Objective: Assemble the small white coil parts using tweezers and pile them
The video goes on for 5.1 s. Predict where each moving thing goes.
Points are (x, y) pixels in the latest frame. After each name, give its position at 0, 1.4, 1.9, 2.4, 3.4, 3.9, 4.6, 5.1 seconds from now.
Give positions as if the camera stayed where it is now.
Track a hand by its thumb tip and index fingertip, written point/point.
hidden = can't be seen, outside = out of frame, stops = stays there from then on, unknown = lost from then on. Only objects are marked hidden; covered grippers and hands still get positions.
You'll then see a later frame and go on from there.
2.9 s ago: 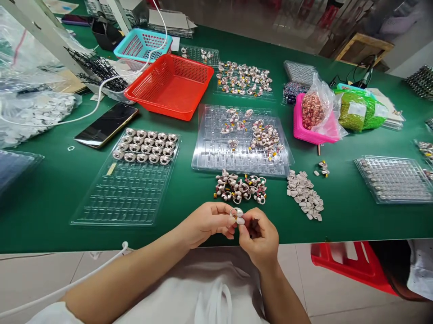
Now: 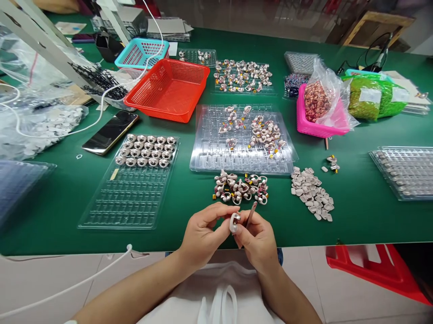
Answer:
white C-shaped coil part: (234, 222) (240, 222) (233, 228) (240, 229) (240, 222) (236, 217) (236, 216) (228, 205)
metal tweezers: (251, 215) (255, 214) (254, 216) (259, 215) (260, 219) (254, 242) (279, 220) (244, 212)
left hand: (235, 218)/(240, 212) (237, 224)/(243, 215) (232, 223)/(240, 222) (235, 227)/(240, 223) (240, 221)/(242, 214) (242, 215)/(241, 210) (239, 214)/(240, 215) (235, 205)/(232, 206)
right hand: (233, 225)/(236, 227) (240, 220)/(244, 220) (237, 226)/(238, 227) (240, 225)/(238, 224) (245, 223)/(239, 218) (245, 233)/(243, 217) (270, 217)/(264, 211) (254, 218)/(250, 219)

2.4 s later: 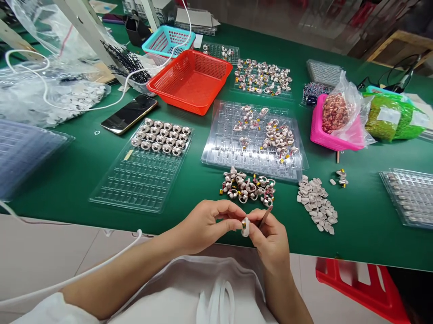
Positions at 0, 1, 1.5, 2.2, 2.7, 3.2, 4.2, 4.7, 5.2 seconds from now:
white C-shaped coil part: (246, 227) (247, 220) (245, 214) (243, 214) (237, 201) (239, 208) (242, 220) (241, 222) (236, 214)
metal tweezers: (265, 217) (267, 220) (260, 241) (284, 225) (248, 212) (265, 215) (271, 227) (262, 230) (276, 215)
small white oval cover: hidden hidden (257, 214) (257, 214) (259, 214) (261, 214) (251, 220) (251, 223) (256, 219)
left hand: (242, 224)/(247, 221) (249, 220)/(251, 213) (252, 213)/(250, 209) (246, 212)/(247, 213) (244, 203)/(241, 204) (245, 207)/(243, 207) (246, 216)/(246, 213) (248, 220)/(247, 216) (240, 210)/(241, 207)
right hand: (246, 223)/(244, 223) (251, 222)/(246, 217) (250, 232)/(253, 215) (275, 221)/(269, 214) (257, 219)/(253, 220) (260, 219)/(256, 217) (252, 224)/(251, 218) (250, 228)/(249, 218) (259, 220)/(257, 219)

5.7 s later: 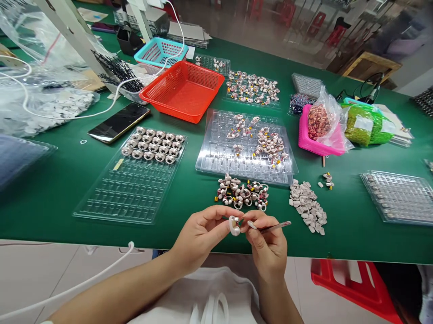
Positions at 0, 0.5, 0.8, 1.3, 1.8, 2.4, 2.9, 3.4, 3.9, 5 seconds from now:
white C-shaped coil part: (234, 225) (235, 220) (237, 225) (239, 227) (240, 229) (244, 230) (246, 231) (243, 238) (238, 237) (257, 252)
metal tweezers: (272, 228) (268, 227) (262, 226) (263, 231) (265, 230) (268, 229) (268, 228) (261, 227) (259, 230) (277, 252)
small white oval cover: (252, 225) (244, 226) (242, 226) (242, 227) hidden hidden hidden hidden hidden hidden
left hand: (240, 221)/(242, 217) (238, 217)/(237, 211) (242, 222)/(238, 220) (240, 227)/(241, 220) (237, 227)/(246, 220) (235, 227)/(252, 221) (241, 231)/(251, 223) (238, 234)/(249, 230) (240, 231)/(244, 230) (257, 276)/(263, 225)
right hand: (253, 229)/(254, 227) (243, 231)/(247, 223) (242, 230)/(242, 225) (243, 231)/(245, 226) (244, 230)/(245, 226) (247, 230)/(247, 225) (248, 229)/(246, 225) (243, 233)/(238, 225) (239, 235)/(240, 232) (247, 249)/(242, 247)

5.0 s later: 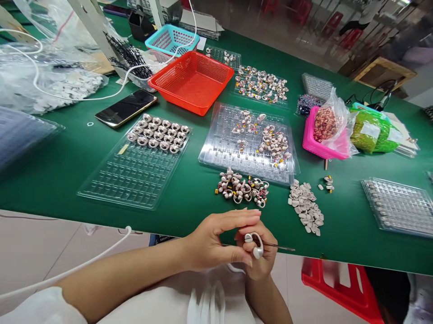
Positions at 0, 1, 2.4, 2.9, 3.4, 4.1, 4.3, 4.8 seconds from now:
white C-shaped coil part: (255, 244) (232, 224) (115, 146) (125, 142) stops
white coil part with yellow tab: hidden hidden hidden hidden (256, 195) (256, 200) (257, 201) (241, 217)
metal tweezers: (274, 247) (242, 225) hidden (236, 232) (259, 211) (269, 211) (271, 207) (261, 214)
left hand: (252, 266)/(263, 219) (232, 233)/(237, 221) (120, 146)/(127, 145) (108, 147)/(126, 147) (214, 201)/(222, 196) (237, 203)/(241, 198) (239, 206)/(245, 193) (231, 217)/(239, 211)
right hand: (244, 241)/(240, 239) (232, 222)/(228, 220) unknown

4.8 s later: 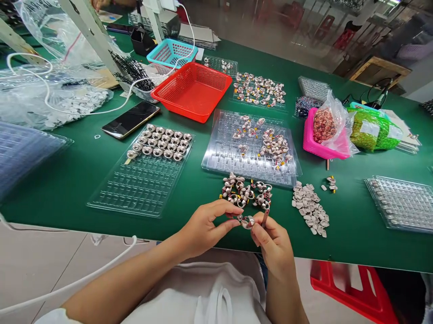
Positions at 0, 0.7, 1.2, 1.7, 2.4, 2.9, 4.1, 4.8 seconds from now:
white coil part with yellow tab: (246, 221) (243, 223) (241, 227) (243, 224) (241, 225) (241, 225) (244, 229) (241, 230)
metal tweezers: (265, 217) (259, 217) (262, 235) (260, 226) (258, 232) (259, 235) (256, 224) (260, 238)
left hand: (237, 222)/(243, 215) (237, 223)/(239, 221) (237, 225)/(241, 224) (236, 220)/(243, 217) (238, 222)/(242, 223) (237, 222)/(244, 216) (233, 220)/(241, 222) (235, 223)/(246, 225)
right hand: (254, 224)/(248, 228) (249, 221)/(246, 229) (245, 233)/(245, 223) (246, 227)/(242, 223) (244, 225)/(240, 224) (245, 228)/(242, 223) (246, 227)/(242, 227) (247, 231)/(241, 227)

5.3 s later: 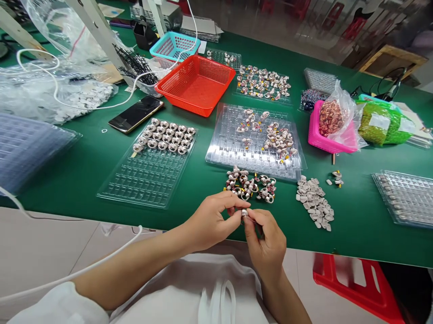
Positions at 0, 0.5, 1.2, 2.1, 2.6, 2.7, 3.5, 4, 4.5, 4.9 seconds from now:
white coil part with yellow tab: (244, 214) (247, 214) (247, 217) (249, 215) (248, 215) (248, 215) (241, 230) (242, 223) (242, 240) (242, 226)
metal tweezers: (258, 229) (263, 226) (265, 224) (262, 217) (260, 219) (260, 220) (253, 229) (256, 226) (241, 252) (278, 227)
left hand: (239, 212)/(251, 210) (245, 213)/(248, 210) (246, 218)/(252, 214) (248, 217)/(254, 213) (245, 217)/(253, 215) (244, 216)/(252, 214) (244, 235)/(237, 219) (245, 224)/(244, 222) (243, 243)/(244, 233) (240, 226)/(253, 229)
right hand: (248, 220)/(245, 214) (251, 218)/(247, 215) (248, 222)/(246, 217) (249, 219)/(249, 216) (248, 219)/(247, 215) (248, 220)/(247, 215) (242, 231)/(236, 228) (249, 225)/(239, 218) (247, 239)/(235, 232) (265, 223)/(259, 216)

